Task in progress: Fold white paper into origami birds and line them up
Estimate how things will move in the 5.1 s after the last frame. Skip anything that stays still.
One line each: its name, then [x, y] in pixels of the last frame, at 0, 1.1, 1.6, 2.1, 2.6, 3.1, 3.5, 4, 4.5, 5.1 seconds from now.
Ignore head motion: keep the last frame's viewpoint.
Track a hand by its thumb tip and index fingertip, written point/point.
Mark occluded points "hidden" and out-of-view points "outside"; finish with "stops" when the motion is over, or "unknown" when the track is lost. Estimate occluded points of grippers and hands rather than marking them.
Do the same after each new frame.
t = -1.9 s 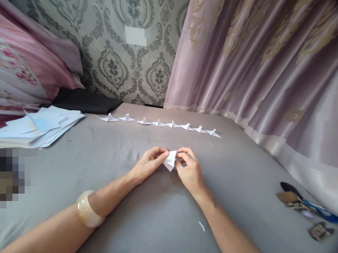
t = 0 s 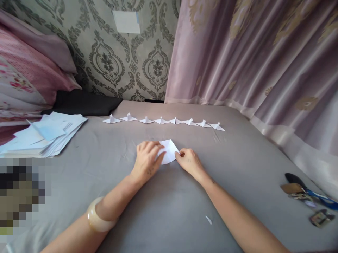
partly folded white origami paper: [168, 151] [169, 149] [170, 148] [170, 148] [170, 148] [170, 148] [170, 148] [169, 147] [169, 147] [177, 148]
left hand: [162, 153]/[163, 148] [171, 159]/[171, 161] [173, 155]/[170, 159] [171, 154]/[169, 157] [171, 153]/[169, 157] [171, 153]/[168, 157] [171, 153]/[168, 157] [170, 153]/[167, 157] [168, 154]/[166, 155] [169, 153]/[171, 157]
right hand: [177, 153]/[179, 160] [181, 161]/[178, 162] [183, 161]/[180, 163] [181, 160]/[180, 162] [181, 159]/[180, 162] [180, 159]/[181, 162] [184, 158]/[185, 158] [180, 162]/[173, 158] [176, 164]/[171, 156] [183, 159]/[180, 158]

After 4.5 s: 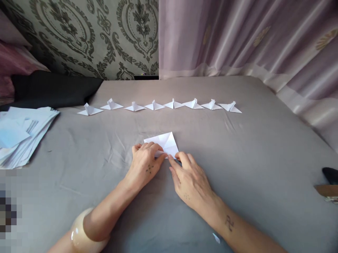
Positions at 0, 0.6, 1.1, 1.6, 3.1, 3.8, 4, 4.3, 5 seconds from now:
partly folded white origami paper: [165, 143] [175, 146] [173, 148] [171, 147] [168, 144] [168, 145] [168, 148] [167, 150] [169, 147]
left hand: [164, 153]/[162, 154] [164, 154]/[167, 157] [154, 163]/[162, 161] [159, 164]/[159, 162] [155, 158]/[154, 160] [157, 166]/[169, 165] [156, 166]/[168, 162] [156, 166]/[170, 162] [155, 168]/[172, 160]
right hand: [174, 168]/[167, 155] [182, 161]/[179, 159] [177, 167]/[170, 164] [171, 164]/[167, 165] [168, 154]/[169, 157] [168, 156]/[168, 159] [173, 159]/[172, 159] [179, 158]/[171, 154] [179, 167]/[172, 157]

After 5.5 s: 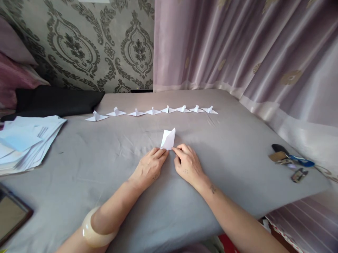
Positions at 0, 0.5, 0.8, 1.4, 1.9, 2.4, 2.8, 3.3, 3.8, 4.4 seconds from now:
left hand: [161, 158]/[170, 152] [159, 151]/[162, 148] [162, 148]/[162, 150] [162, 150]/[162, 152] [161, 151]/[161, 153] [162, 152]/[161, 154] [154, 145]/[153, 149] [154, 145]/[153, 148] [155, 146]/[160, 146] [160, 148]/[164, 145]
right hand: [179, 157]/[170, 150] [181, 155]/[171, 150] [181, 154]/[172, 150] [178, 156]/[167, 150] [176, 158]/[167, 152] [174, 160]/[166, 154] [173, 161]/[165, 155] [168, 164]/[163, 158] [169, 166]/[163, 159] [184, 150]/[176, 147]

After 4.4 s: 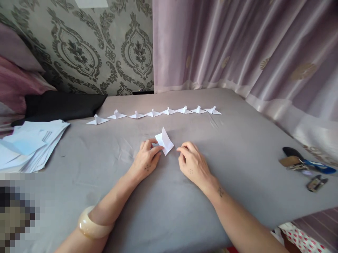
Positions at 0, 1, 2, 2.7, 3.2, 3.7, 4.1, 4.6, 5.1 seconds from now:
left hand: [159, 152]/[164, 149] [170, 148]/[169, 150] [174, 148]/[171, 151] [173, 146]/[171, 150] [173, 147]/[171, 151] [172, 148]/[169, 149] [170, 148]/[169, 148] [166, 147]/[168, 143] [164, 147]/[166, 149]
right hand: [183, 155]/[176, 151] [183, 149]/[178, 143] [182, 151]/[180, 153] [182, 150]/[180, 152] [187, 150]/[185, 149] [183, 157]/[175, 155] [177, 158]/[173, 151] [174, 157]/[172, 149] [181, 157]/[179, 157]

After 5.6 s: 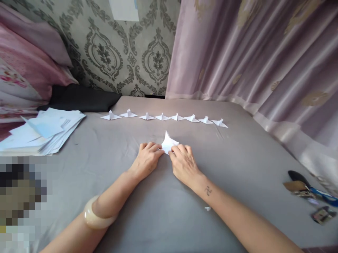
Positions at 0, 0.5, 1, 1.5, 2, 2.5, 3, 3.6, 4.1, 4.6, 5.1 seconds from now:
left hand: [159, 152]/[164, 153] [159, 150]/[162, 151] [162, 152]/[161, 154] [160, 150]/[161, 153] [161, 151]/[159, 153] [158, 151]/[161, 151] [158, 149]/[166, 151] [160, 158]/[166, 156] [159, 159]/[169, 155] [159, 158]/[170, 155] [157, 158]/[171, 153]
right hand: [175, 158]/[170, 156] [171, 152]/[170, 156] [169, 153]/[172, 157] [171, 150]/[173, 154] [171, 149]/[173, 151] [170, 149]/[172, 150] [171, 149]/[171, 149] [183, 146]/[182, 148] [179, 156]/[175, 153] [177, 159]/[171, 153] [176, 160]/[172, 152]

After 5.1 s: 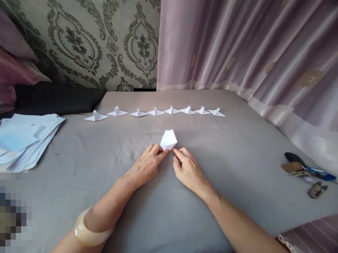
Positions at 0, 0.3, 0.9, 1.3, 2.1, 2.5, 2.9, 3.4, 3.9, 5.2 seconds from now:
partly folded white origami paper: [169, 140] [167, 141] [167, 141] [167, 139] [172, 156] [174, 149] [171, 150] [168, 167] [168, 167] [169, 160]
left hand: [155, 158]/[170, 150] [154, 159]/[170, 151] [160, 156]/[160, 157] [163, 148]/[159, 147] [157, 151]/[155, 150] [163, 148]/[160, 144] [167, 151]/[166, 151] [163, 160]/[168, 160] [167, 163]/[169, 162] [167, 162]/[173, 161]
right hand: [176, 158]/[171, 149] [176, 161]/[170, 151] [173, 161]/[169, 150] [174, 156]/[170, 149] [181, 159]/[177, 142] [180, 154]/[180, 145] [179, 156]/[178, 146] [177, 158]/[174, 149] [175, 159]/[173, 152] [178, 162]/[171, 163]

